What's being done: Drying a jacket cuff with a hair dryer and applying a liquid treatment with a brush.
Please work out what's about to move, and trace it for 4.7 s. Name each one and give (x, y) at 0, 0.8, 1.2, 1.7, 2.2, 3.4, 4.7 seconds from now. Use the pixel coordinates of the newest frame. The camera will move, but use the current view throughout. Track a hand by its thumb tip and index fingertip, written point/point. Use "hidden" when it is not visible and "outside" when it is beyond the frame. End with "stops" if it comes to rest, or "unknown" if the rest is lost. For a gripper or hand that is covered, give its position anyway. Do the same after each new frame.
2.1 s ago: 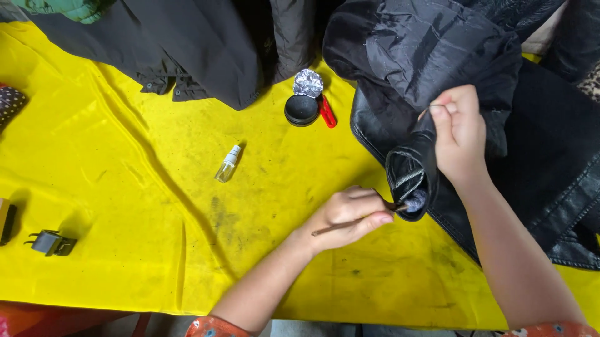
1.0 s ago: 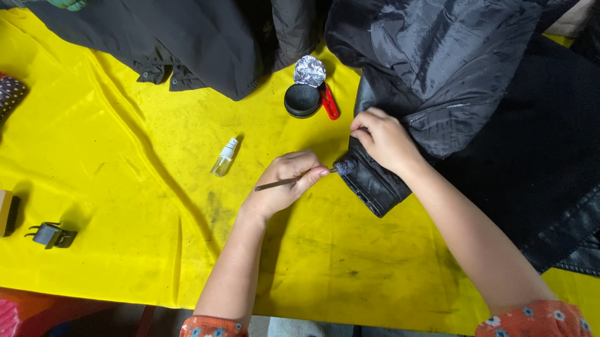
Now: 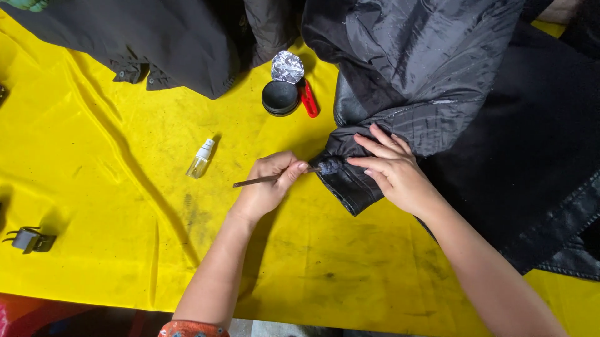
thin stick brush with dark swab tip: (289, 174) (251, 132) (266, 121) (295, 183) (291, 191) (273, 173) (276, 121)
left hand: (308, 163)/(299, 178) (265, 118)/(264, 123) (283, 111)/(280, 111) (322, 176)/(319, 179) (325, 182)/(317, 190) (298, 169)/(294, 177) (283, 117)/(291, 113)
right hand: (363, 172)/(350, 162) (353, 204)/(344, 160) (355, 205)/(346, 159) (353, 207)/(347, 157) stops

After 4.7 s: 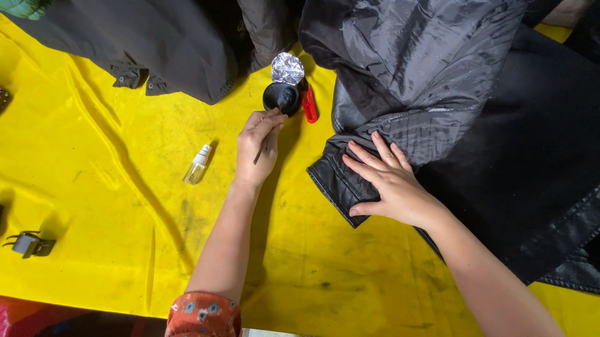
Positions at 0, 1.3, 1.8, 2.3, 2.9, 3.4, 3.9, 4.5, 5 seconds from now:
thin stick brush with dark swab tip: (271, 127) (244, 118) (251, 116) (251, 117) (251, 134) (290, 206) (306, 206) (283, 190) (308, 209)
left hand: (279, 123)/(286, 119) (251, 113)/(257, 106) (256, 111)/(261, 102) (258, 112)/(264, 104) (244, 119)/(269, 124) (302, 204)/(309, 211) (324, 204)/(322, 210) (306, 191)/(306, 199) (330, 208)/(322, 210)
right hand: (348, 216)/(345, 160) (389, 335)/outside unknown

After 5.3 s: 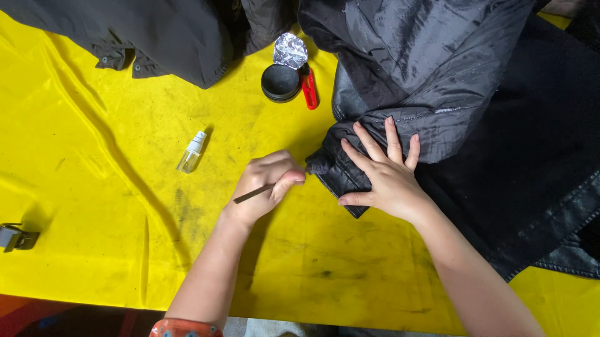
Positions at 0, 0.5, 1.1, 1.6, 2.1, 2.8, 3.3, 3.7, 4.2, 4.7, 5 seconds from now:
thin stick brush with dark swab tip: (281, 182) (272, 177) (305, 204) (283, 190) (267, 109) (274, 161) (287, 192) (287, 191) (268, 182) (259, 161) (259, 114)
left hand: (311, 183)/(307, 188) (295, 173)/(297, 185) (330, 202)/(325, 207) (314, 193)/(305, 190) (279, 100)/(278, 94) (291, 149)/(295, 156) (310, 183)/(305, 188) (313, 186)/(303, 192) (297, 177)/(288, 184) (272, 157)/(276, 153) (274, 102)/(270, 106)

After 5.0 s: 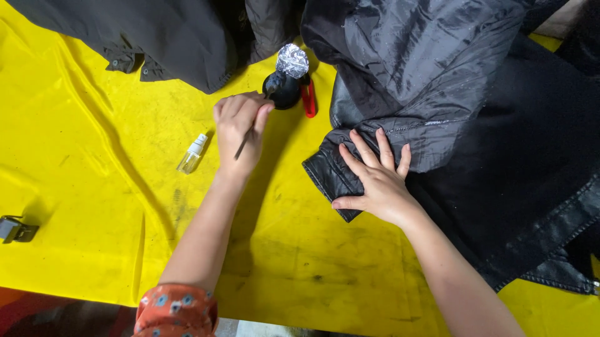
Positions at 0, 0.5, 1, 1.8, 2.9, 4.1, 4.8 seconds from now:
thin stick brush with dark swab tip: (258, 117) (268, 113) (258, 172) (243, 172) (269, 177) (281, 183) (266, 181)
left hand: (272, 106)/(269, 110) (282, 103)/(279, 111) (259, 155)/(275, 185) (251, 155)/(265, 183) (286, 156)/(282, 193) (298, 183)/(302, 192) (282, 179)/(286, 197)
right hand: (330, 205)/(344, 148) (330, 205)/(344, 147) (332, 193)/(337, 147) (338, 189)/(336, 147) stops

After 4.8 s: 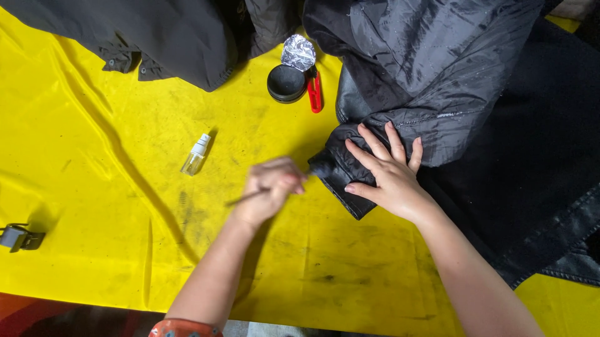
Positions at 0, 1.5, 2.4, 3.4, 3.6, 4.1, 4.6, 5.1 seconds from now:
thin stick brush with dark swab tip: (277, 185) (271, 195) (273, 181) (289, 196) (316, 224) (289, 198) (319, 222) (285, 196)
left hand: (294, 183)/(298, 200) (280, 181)/(286, 206) (287, 173)/(295, 193) (311, 194)/(315, 200) (338, 218)/(329, 219) (313, 197)/(315, 202) (336, 209)/(332, 215) (306, 186)/(313, 195)

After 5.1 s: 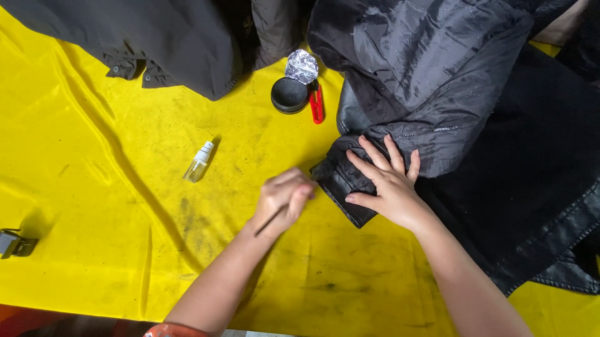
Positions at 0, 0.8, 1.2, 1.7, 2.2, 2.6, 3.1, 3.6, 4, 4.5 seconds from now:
thin stick brush with dark swab tip: (292, 200) (305, 210) (287, 195) (285, 193) (263, 169) (296, 199) (291, 190) (313, 206) (301, 206) (299, 185)
left hand: (313, 191)/(318, 200) (321, 200)/(317, 215) (301, 180)/(302, 203) (297, 177)/(298, 203) (288, 161)/(295, 167) (325, 189)/(324, 196) (323, 190)/(323, 189) (342, 203)/(340, 202) (329, 200)/(324, 205) (318, 177)/(323, 170)
right hand: (346, 198)/(348, 154) (347, 197)/(349, 154) (349, 197)/(349, 154) (348, 197)/(348, 153) (358, 175)/(354, 159) (361, 174)/(354, 158) stops

